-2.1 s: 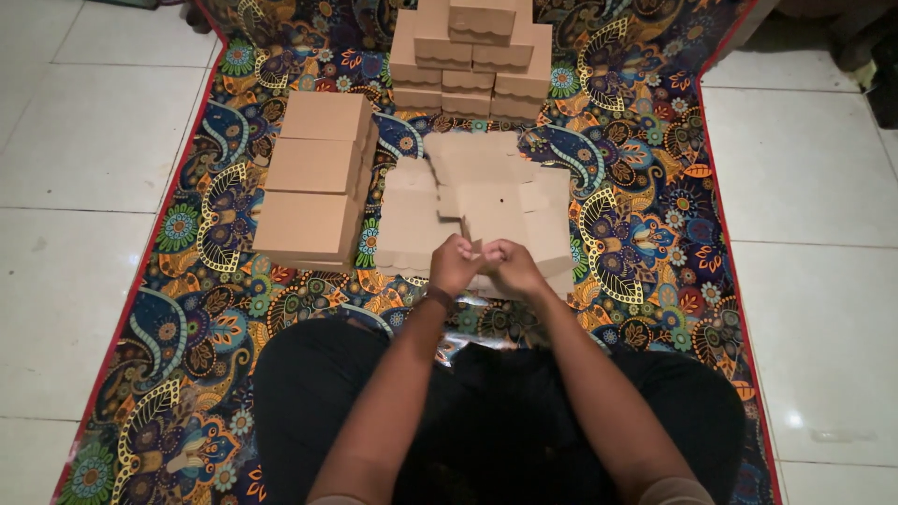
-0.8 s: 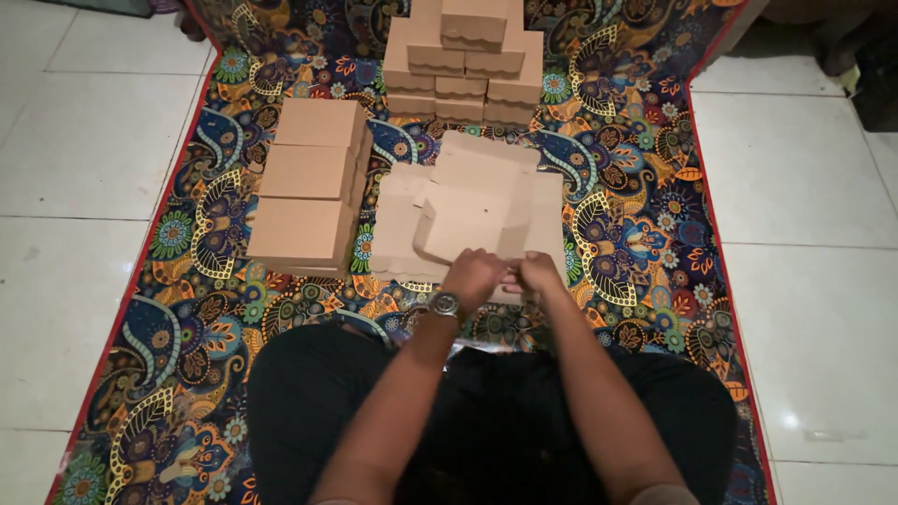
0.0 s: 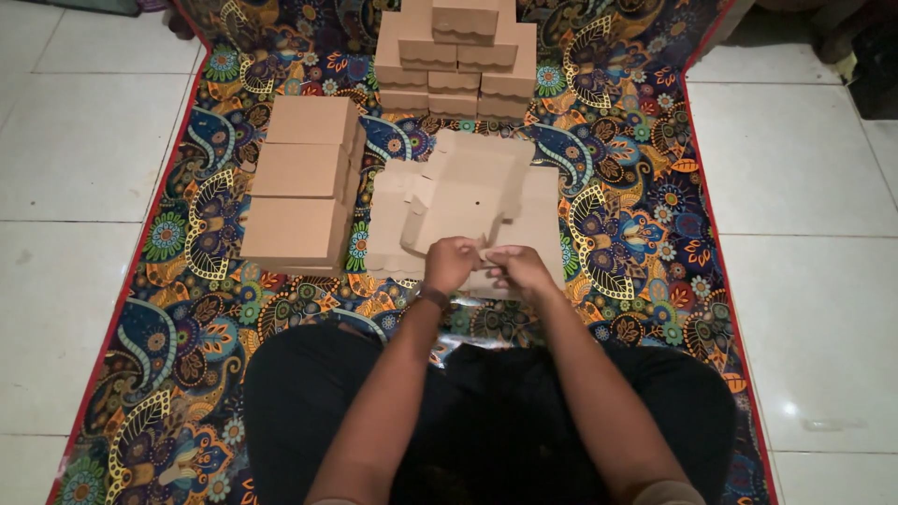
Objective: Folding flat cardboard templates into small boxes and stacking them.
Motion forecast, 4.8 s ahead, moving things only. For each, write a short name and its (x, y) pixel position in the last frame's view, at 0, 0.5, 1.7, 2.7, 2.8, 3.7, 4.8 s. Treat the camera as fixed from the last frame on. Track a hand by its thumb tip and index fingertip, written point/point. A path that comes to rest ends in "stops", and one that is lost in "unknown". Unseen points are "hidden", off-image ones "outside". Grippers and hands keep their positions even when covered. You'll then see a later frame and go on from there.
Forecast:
brown cardboard box template: (469, 203) (468, 201) (471, 202) (469, 203) (469, 205) (524, 211) (533, 231)
left hand: (480, 260)/(483, 248) (474, 257)/(484, 248) (476, 257)/(483, 246) (481, 262)/(489, 254) (483, 265)/(493, 254) (520, 276)/(524, 238) (476, 242)/(479, 247)
right hand: (486, 253)/(489, 253) (490, 252)/(489, 253) (492, 255)/(493, 259) (490, 258)/(489, 260) (489, 257)/(490, 261) (549, 185)/(550, 198) (496, 239)/(492, 238)

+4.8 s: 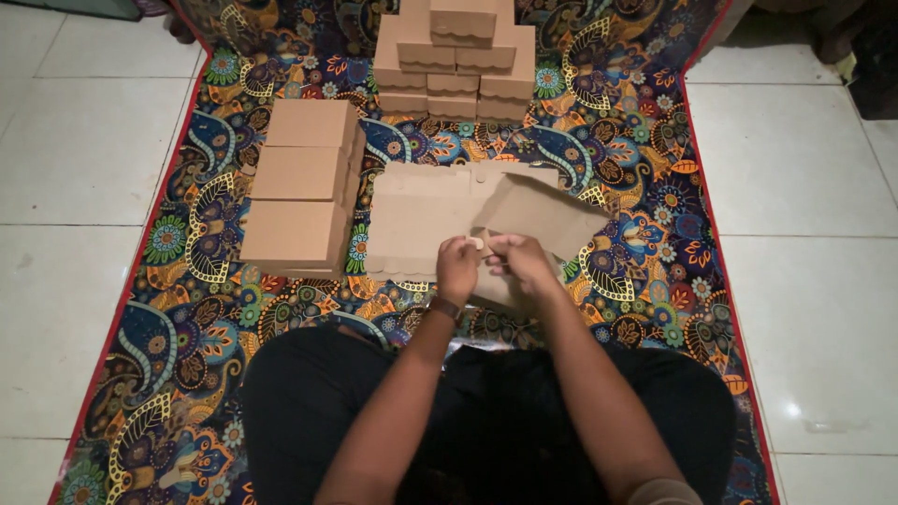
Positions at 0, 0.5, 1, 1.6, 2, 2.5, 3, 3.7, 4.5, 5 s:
brown cardboard box template: (530, 236) (530, 237) (535, 256) (518, 271) (470, 225) (471, 215) (441, 234) (449, 237) (456, 259) (455, 262)
left hand: (473, 247)/(476, 252) (471, 247)/(473, 250) (483, 253)/(482, 252) (478, 253)/(480, 253) (447, 243)/(453, 255) (466, 225)/(449, 232) (443, 211)/(436, 205) (477, 230)/(476, 223) (469, 243)/(477, 231) (471, 239)/(482, 228)
right hand: (493, 244)/(489, 243) (487, 247)/(484, 247) (493, 254)/(495, 254) (510, 230)/(515, 231) (515, 218)/(534, 221) (510, 230)/(516, 217) (483, 247)/(472, 232) (500, 236)/(497, 237) (502, 240)/(498, 240) (504, 244)/(502, 244)

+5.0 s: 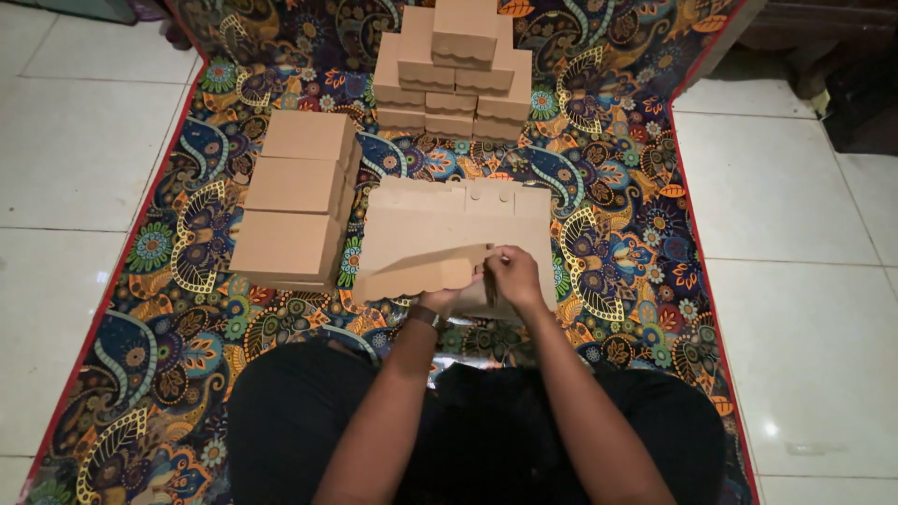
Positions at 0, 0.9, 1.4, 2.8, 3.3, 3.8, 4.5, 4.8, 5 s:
brown cardboard box template: (442, 278) (443, 259) (461, 244) (491, 273) stops
left hand: (458, 255)/(469, 245) (478, 259)/(476, 260) (418, 225)/(382, 208) (472, 234)/(477, 232) (477, 235)/(478, 235) (481, 232)/(482, 235) stops
right hand: (491, 262)/(489, 262) (480, 266)/(480, 268) (493, 264)/(497, 267) (496, 242)/(500, 235) (497, 242)/(494, 237) stops

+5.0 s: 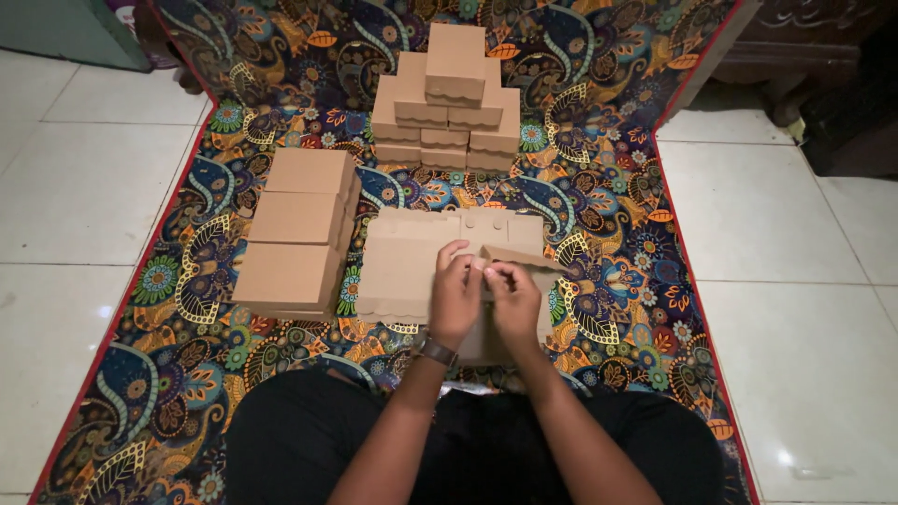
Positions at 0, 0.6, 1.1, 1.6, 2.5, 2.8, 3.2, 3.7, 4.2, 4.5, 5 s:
brown cardboard box template: (490, 297) (493, 295) (504, 296) (496, 289) (462, 285) (468, 287) (462, 288) (460, 289) (458, 286) (457, 285) (473, 282)
left hand: (480, 262)/(483, 267) (482, 264)/(482, 264) (503, 283)/(481, 252) (467, 266)/(464, 235) (476, 261)/(465, 255) (467, 269)/(459, 248) (482, 267)/(479, 259) (481, 275)/(480, 258) (493, 276)/(485, 255) (515, 280)/(495, 256) (434, 283)/(435, 245)
right hand: (491, 269)/(490, 267) (488, 271)/(494, 260) (485, 275)/(484, 285) (480, 273)/(494, 265) (489, 269)/(484, 261) (501, 264)/(496, 258) (493, 265)/(492, 261) (490, 268)/(491, 261) (489, 269)/(486, 262) (490, 278)/(496, 261) (497, 288)/(511, 245)

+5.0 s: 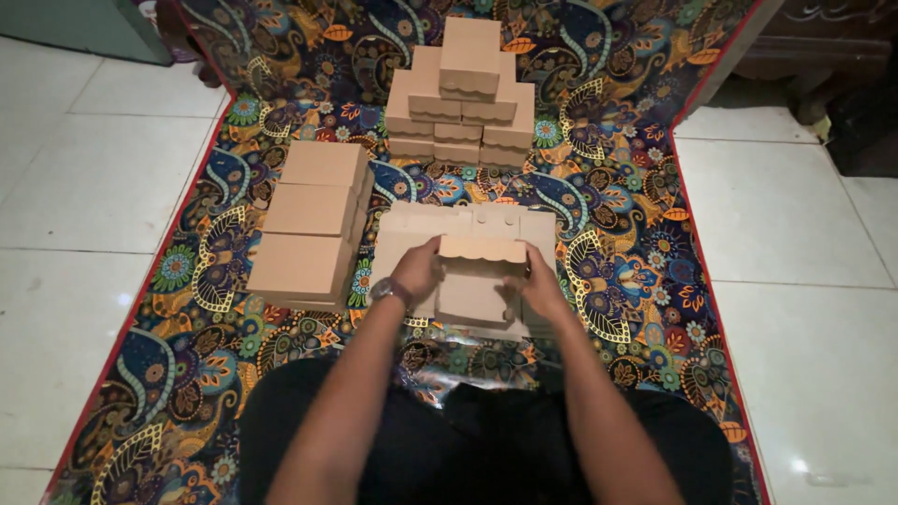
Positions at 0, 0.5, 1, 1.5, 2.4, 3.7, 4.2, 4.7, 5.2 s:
brown cardboard box template: (480, 276) (480, 286) (479, 296) (469, 295) (477, 262) (478, 274) (477, 271) (474, 263) (470, 258)
left hand: (441, 276)/(443, 239) (432, 278)/(445, 252) (432, 285)/(451, 274) (445, 320)/(447, 259) (486, 300)/(482, 278) (462, 289)/(451, 242) (460, 279)/(441, 237) (481, 285)/(462, 252) (491, 274)/(452, 246)
right hand: (503, 282)/(519, 241) (529, 281)/(518, 254) (528, 298)/(513, 277) (503, 330)/(502, 294) (486, 294)/(509, 258) (493, 298)/(507, 252) (501, 302)/(506, 261) (479, 292)/(497, 258) (470, 303)/(490, 249)

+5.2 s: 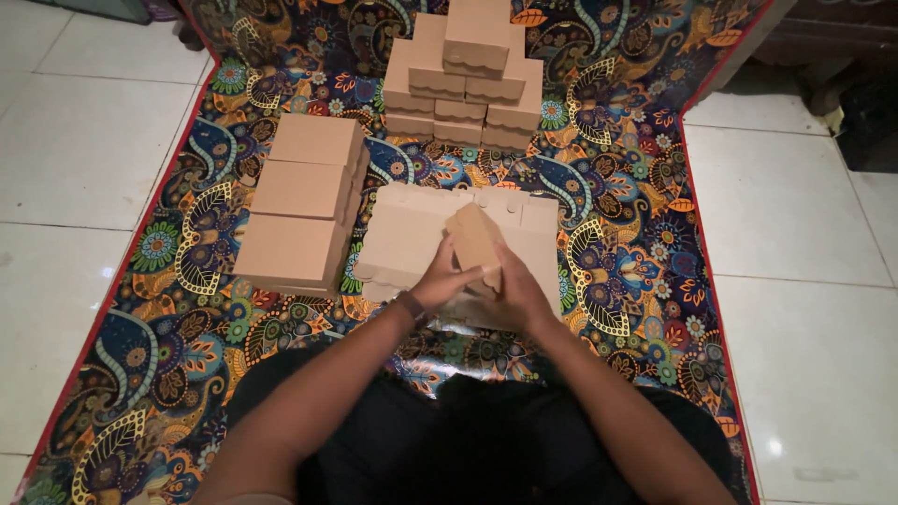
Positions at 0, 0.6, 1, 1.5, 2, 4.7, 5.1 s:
brown cardboard box template: (474, 247) (433, 184) (293, 128) (300, 132) (291, 150) stops
left hand: (497, 267)/(456, 234) (416, 185)/(371, 174) (292, 126)/(244, 128) (291, 134)/(253, 138) (386, 167)/(387, 148) (410, 468)/(398, 471) (412, 430)/(407, 416)
right hand: (473, 295)/(496, 239) (488, 278)/(492, 242) (500, 284)/(498, 240) (497, 282)/(493, 239) (493, 282)/(486, 242) (735, 466)/(702, 448) (604, 340)/(613, 332)

